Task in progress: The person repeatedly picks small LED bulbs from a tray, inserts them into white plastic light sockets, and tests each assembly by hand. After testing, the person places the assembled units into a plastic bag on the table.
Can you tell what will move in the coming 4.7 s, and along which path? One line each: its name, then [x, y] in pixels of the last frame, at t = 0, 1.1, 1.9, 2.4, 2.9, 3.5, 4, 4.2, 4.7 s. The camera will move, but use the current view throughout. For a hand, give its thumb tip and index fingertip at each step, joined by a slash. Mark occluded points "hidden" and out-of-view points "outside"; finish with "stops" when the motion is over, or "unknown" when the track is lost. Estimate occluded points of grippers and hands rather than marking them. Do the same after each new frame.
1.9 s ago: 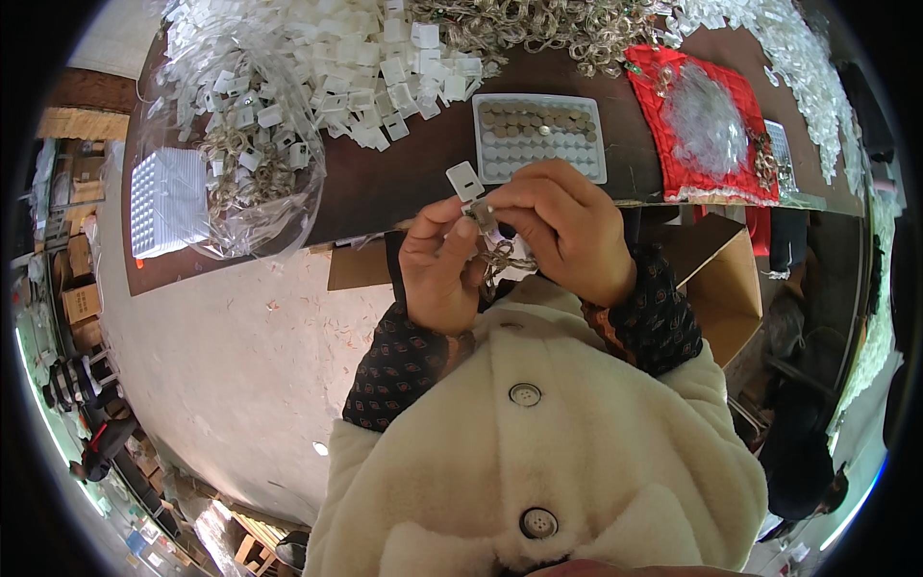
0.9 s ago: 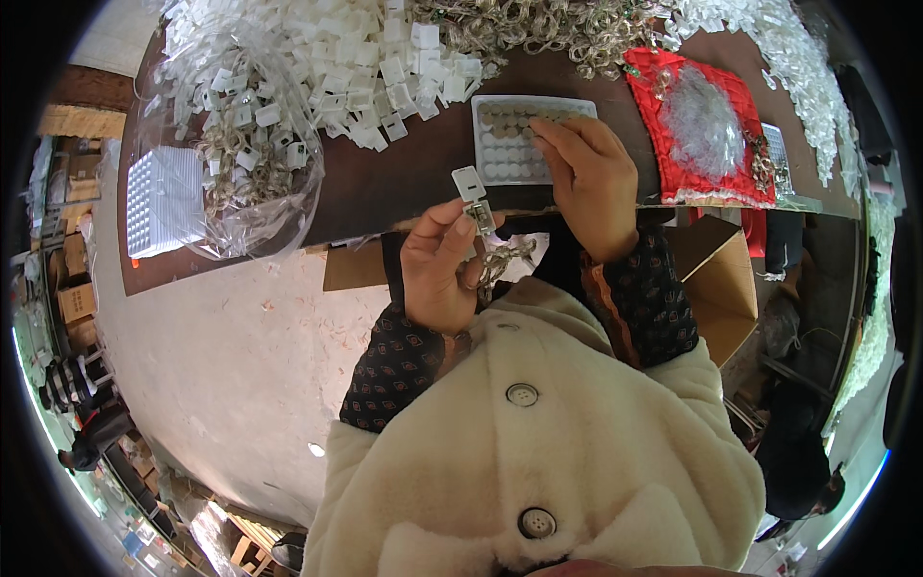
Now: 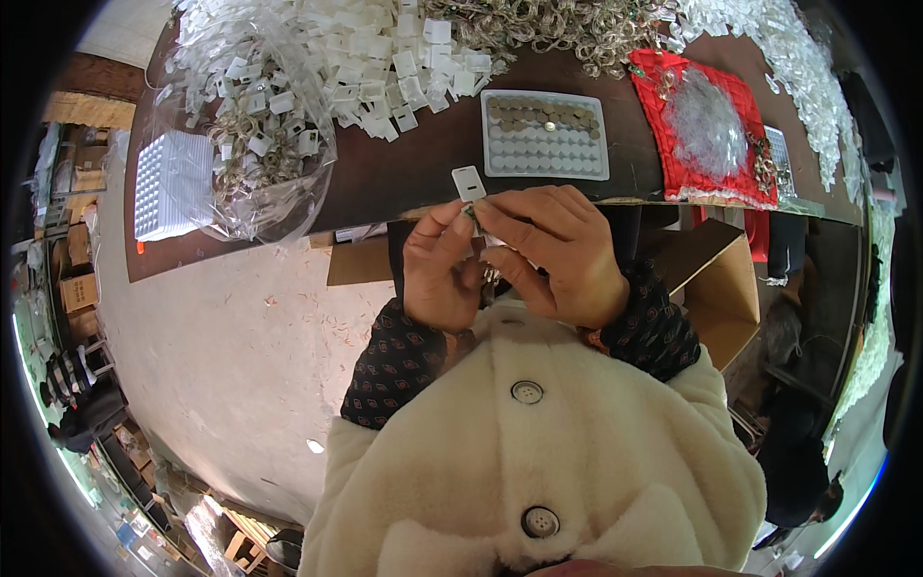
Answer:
white plastic battery case with coiled LED string: [470, 199] [485, 251] [525, 239] [522, 237] [535, 246] [518, 265] hidden hidden hidden
left hand: [457, 221]/[464, 206] [452, 222]/[493, 222] [512, 222]/[521, 223] [507, 224]/[524, 228] [510, 242]/[520, 225] [501, 251]/[500, 240] [257, 94]/[225, 79] [378, 122]/[347, 91] [427, 158]/[413, 159]
right hand: [498, 246]/[492, 213] [503, 259]/[502, 234] [666, 157]/[671, 151] [691, 145]/[694, 135] [596, 214]/[590, 204] [540, 249]/[533, 241] [526, 236]/[515, 218] [522, 235]/[511, 219] [544, 206]/[533, 190]

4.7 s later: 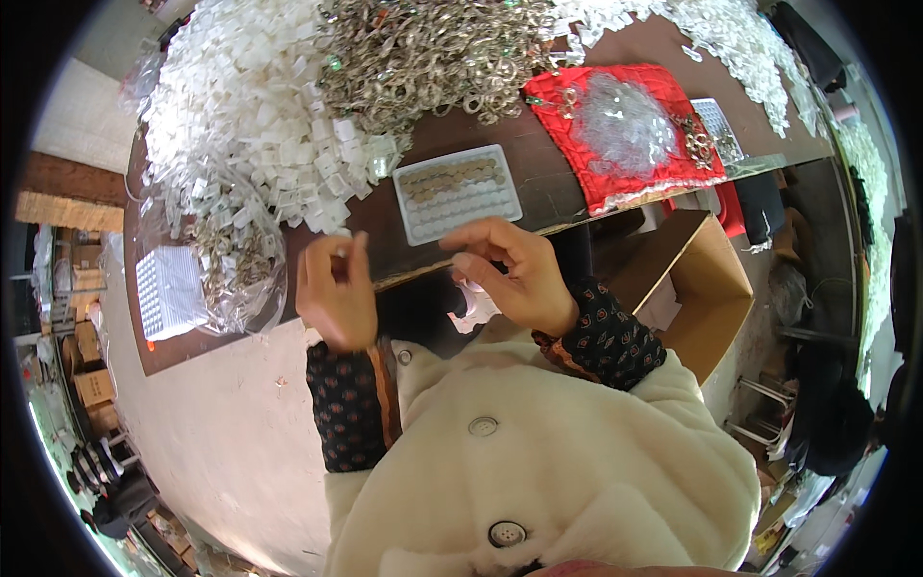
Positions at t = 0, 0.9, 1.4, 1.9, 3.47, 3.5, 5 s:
white plastic battery case: [340, 241] [424, 262] [410, 289] [396, 296] [396, 259] [397, 259] [409, 248]
coiled LED wire string: hidden [570, 66] [434, 293] [421, 309] [439, 301] [441, 299] [447, 309]
left hand: [362, 241]/[350, 246] [422, 283]/[423, 254] [429, 306]/[409, 280] [420, 316]/[392, 303] [394, 283]/[388, 266] [394, 283]/[389, 266] [407, 275]/[402, 259]
right hand: [460, 261]/[449, 249] [585, 91]/[588, 80] [456, 288]/[441, 280] [446, 320]/[424, 302] [487, 176]/[479, 164] [486, 176]/[479, 165] [437, 266]/[414, 259]

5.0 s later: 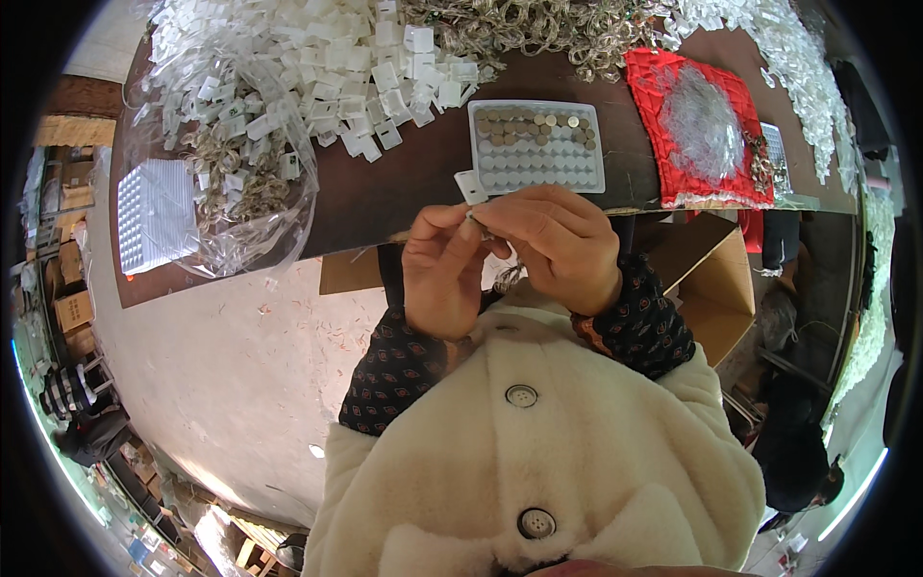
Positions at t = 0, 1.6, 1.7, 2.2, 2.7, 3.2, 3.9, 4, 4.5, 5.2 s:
white plastic battery case: [473, 196] [496, 254] [496, 254] [504, 253] [519, 246] [535, 241] [552, 239] [554, 241] [544, 262] [441, 259]
coiled LED wire string: [506, 277] [510, 318] [505, 316] [518, 314] [545, 286] [547, 288] [533, 297] [535, 299] [520, 310] [479, 273]
left hand: [465, 228]/[462, 209] [462, 256]/[484, 252] [458, 256]/[483, 246] [476, 253]/[510, 233] [493, 246]/[506, 237] [506, 248]/[518, 233] [543, 246]/[536, 239] [545, 250]/[538, 242] [528, 264]/[523, 250] [435, 226]/[456, 222]
right hand: [510, 226]/[491, 215] [511, 274]/[505, 261] [510, 277]/[505, 263] [528, 268]/[529, 263] [669, 162]/[674, 145] [701, 148]/[702, 138] [576, 236]/[561, 223] [575, 236]/[563, 221] [567, 262]/[565, 259] [518, 75]/[527, 59]

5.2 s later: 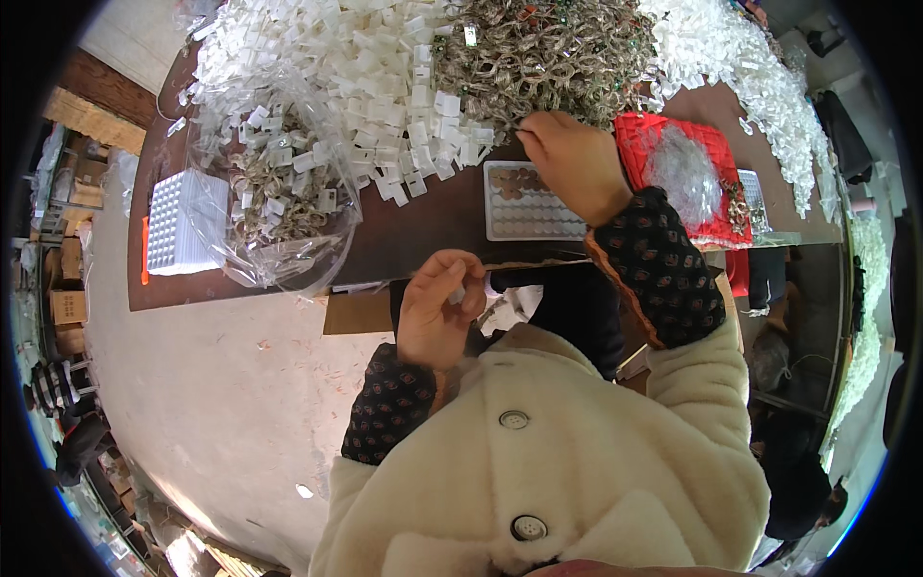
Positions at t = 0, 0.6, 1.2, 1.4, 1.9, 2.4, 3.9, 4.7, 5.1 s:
white plastic battery case: [456, 293] hidden hidden hidden [436, 255] hidden hidden hidden hidden
coiled LED wire string: [487, 306] [509, 300] hidden hidden hidden hidden hidden hidden hidden
tangled bunch of LED wire coils: [531, 115] [531, 165] [507, 165] [521, 154] [641, 169] [628, 165] [633, 171] stops
white plastic battery case: hidden hidden hidden hidden hidden hidden [501, 268] [478, 282] [481, 288]
coiled LED wire string: hidden hidden hidden hidden hidden hidden [542, 281] [525, 294] [526, 311]
left hand: [452, 264]/[469, 262] [488, 259]/[502, 244] [485, 254]/[493, 236] [488, 254]/[495, 236] [465, 233]/[457, 215] [463, 209]/[455, 196] [481, 275]/[475, 269] [500, 303]/[491, 267] [497, 310]/[485, 281]
right hand: [525, 140]/[533, 126] [642, 200]/[647, 193] [512, 186]/[502, 138] [524, 158]/[514, 130] [640, 168]/[648, 144] [623, 196]/[628, 169] [548, 285]/[551, 272] [537, 292]/[538, 282] [529, 311]/[523, 297]

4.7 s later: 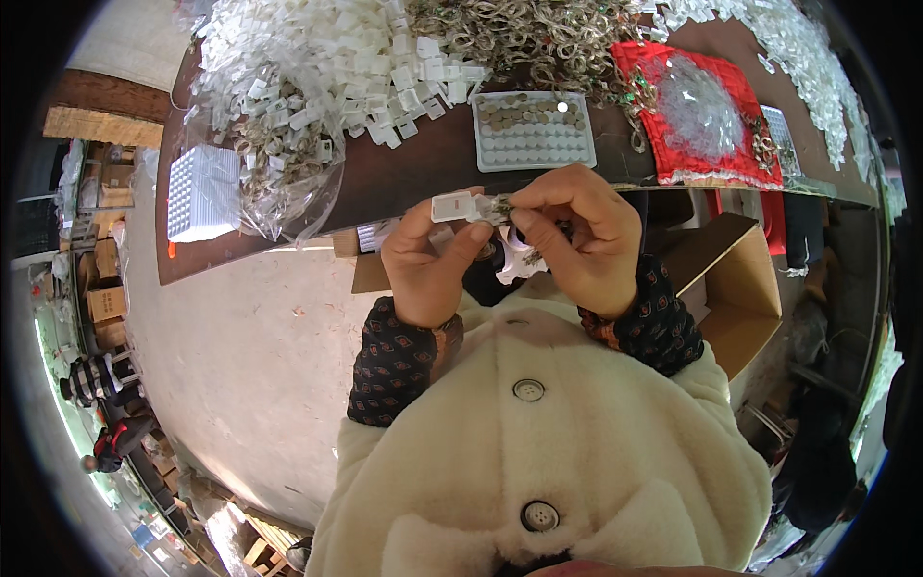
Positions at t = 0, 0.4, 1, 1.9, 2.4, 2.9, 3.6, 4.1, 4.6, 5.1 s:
white plastic battery case: [463, 209] [466, 216] [462, 201] [464, 192] [464, 199] [459, 192] [481, 187] [489, 193] stops
coiled LED wire string: [508, 216] [509, 234] [533, 246] [526, 229] [517, 243] [489, 254] [502, 239] [501, 254] [506, 255] [505, 243]
left hand: [488, 231]/[475, 194] [485, 239]/[469, 207] [475, 226]/[450, 211] [461, 210]/[449, 200] [449, 214]/[451, 204] [449, 209]/[454, 196] [469, 206]/[467, 195] [485, 219]/[478, 204] [481, 213]/[477, 203] [475, 204]/[477, 194]
right hand: [523, 215]/[520, 202] [513, 235]/[503, 218] [511, 230]/[507, 213] [501, 210]/[509, 178] [488, 227]/[494, 204] [513, 210]/[506, 187] [577, 126]/[575, 119] [514, 203]/[509, 191] [512, 213]/[498, 191] [585, 118]/[586, 109]

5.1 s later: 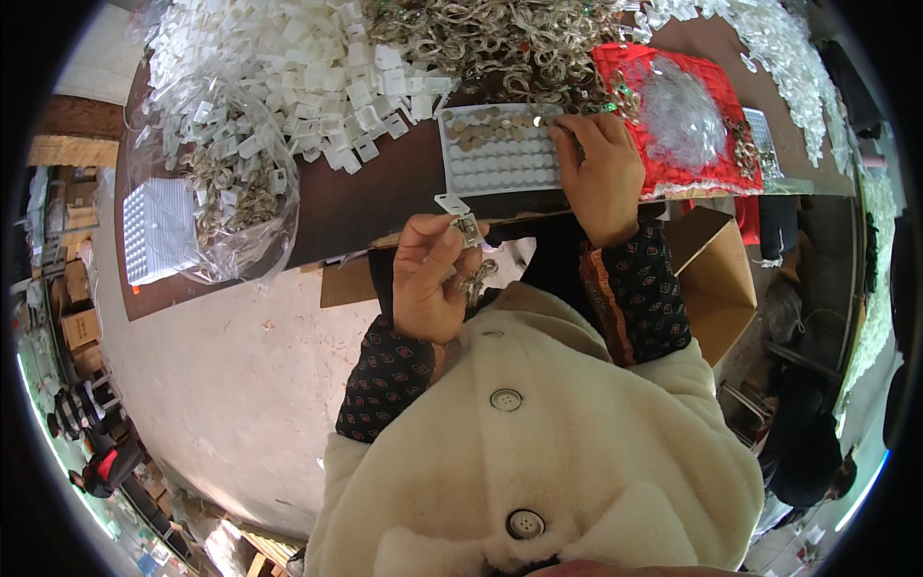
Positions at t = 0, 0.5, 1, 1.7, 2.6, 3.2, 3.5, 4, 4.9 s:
white plastic battery case: [460, 218] [458, 223] [466, 243] [464, 260] [489, 244] [488, 247] [494, 251] [504, 263] [480, 260]
coiled LED wire string: [479, 276] [478, 285] [474, 306] [476, 312] [506, 302] [503, 305] [506, 306] [505, 314] [506, 298]
left hand: [445, 234]/[447, 223] [450, 244]/[445, 233] [449, 261]/[451, 249] [428, 253]/[466, 239] [464, 237]/[494, 244] [462, 245]/[485, 236] [468, 254]/[477, 246] [483, 270]/[483, 249] [460, 240]/[485, 233]
right hand: [563, 131]/[564, 122] [488, 233]/[484, 220] [483, 238]/[466, 220] [487, 272]/[479, 269] [663, 149]/[665, 141] [681, 135]/[684, 130] [681, 129]/[683, 127] [520, 257]/[520, 249] [600, 115]/[600, 93]

